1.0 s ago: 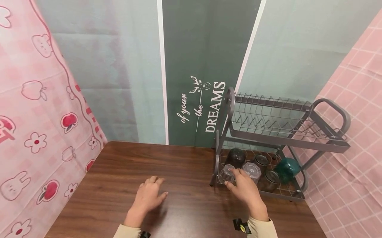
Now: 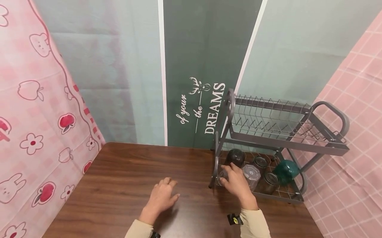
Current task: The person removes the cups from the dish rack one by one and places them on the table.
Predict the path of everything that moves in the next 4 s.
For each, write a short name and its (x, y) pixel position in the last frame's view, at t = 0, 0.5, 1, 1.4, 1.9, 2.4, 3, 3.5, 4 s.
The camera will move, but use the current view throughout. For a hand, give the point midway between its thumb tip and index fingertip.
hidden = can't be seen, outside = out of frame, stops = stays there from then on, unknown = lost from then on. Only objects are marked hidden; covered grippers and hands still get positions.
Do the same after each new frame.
small clear glass: (223, 175) (222, 175) (224, 174) (222, 177) (216, 178) (209, 181) (199, 183) (196, 184) (195, 181)
left hand: (181, 191) (185, 191) (185, 184) (189, 184) (194, 184) (195, 182) (195, 182) (196, 183) (193, 181)
right hand: (227, 174) (227, 174) (230, 172) (228, 174) (222, 178) (216, 181) (209, 182) stops

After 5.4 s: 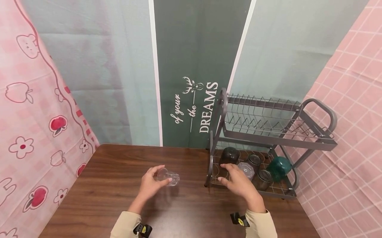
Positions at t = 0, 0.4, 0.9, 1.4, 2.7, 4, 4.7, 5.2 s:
small clear glass: (168, 178) (161, 177) (152, 174) (146, 173) (132, 175) stops
left hand: (171, 175) (164, 174) (156, 171) (150, 171) (135, 173) (138, 170) (143, 175) (147, 176)
right hand: (224, 173) (227, 168) (231, 162) (234, 157) (230, 154) (233, 152) (233, 155) (232, 158)

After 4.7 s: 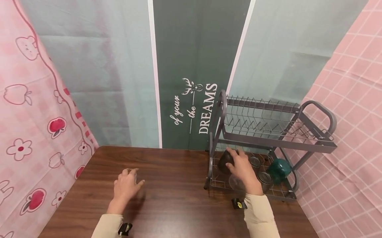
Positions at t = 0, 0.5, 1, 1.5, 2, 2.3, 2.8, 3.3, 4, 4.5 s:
dark rounded cup: (226, 161) (225, 163) (224, 166) (221, 172) (217, 176) (213, 177) (209, 177) (206, 176) (202, 175) (197, 174)
left hand: (142, 177) (146, 178) (152, 180) (159, 181) (167, 180) (174, 180) (183, 182) (188, 182) (188, 178) (188, 176)
right hand: (232, 157) (231, 159) (229, 162) (227, 168) (222, 173) (220, 173) (218, 176) (217, 175) (217, 175) (211, 173)

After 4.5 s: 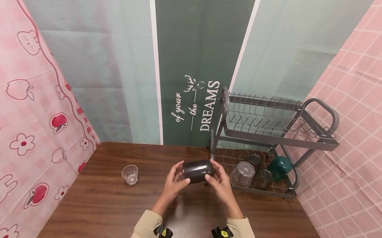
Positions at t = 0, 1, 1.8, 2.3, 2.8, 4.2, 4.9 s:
dark rounded cup: (198, 171) (197, 173) (184, 173) (174, 171) (168, 171) (155, 171) (151, 172)
left hand: (190, 172) (187, 172) (180, 172) (174, 170) (169, 170) (159, 168) (156, 168)
right hand: (213, 170) (211, 171) (217, 175) (224, 174) (232, 172) (244, 169) (243, 169)

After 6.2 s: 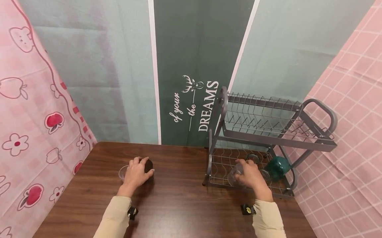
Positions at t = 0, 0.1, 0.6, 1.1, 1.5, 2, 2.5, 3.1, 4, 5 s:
large clear faceted glass: (238, 174) (238, 174) (239, 171) (239, 174) (238, 178) (233, 180) (229, 181) (219, 180) (205, 179) (196, 177)
left hand: (153, 165) (153, 164) (153, 164) (153, 166) (156, 169) (160, 173) (167, 175) (177, 177) (188, 179) (188, 176)
right hand: (241, 170) (241, 170) (243, 166) (243, 168) (242, 170) (237, 174) (232, 174) (222, 173) (212, 172) (208, 171)

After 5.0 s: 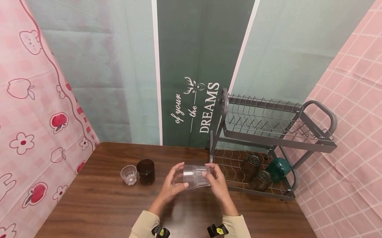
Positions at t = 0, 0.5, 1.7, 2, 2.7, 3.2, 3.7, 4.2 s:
large clear faceted glass: (196, 177) (195, 178) (184, 174) (179, 172) (173, 173) (170, 172) (167, 170) (166, 172)
left hand: (189, 176) (188, 177) (183, 173) (181, 173) (177, 173) (175, 173) stops
right hand: (208, 171) (206, 173) (210, 174) (217, 176) (228, 177) (235, 175) (240, 174) (249, 173)

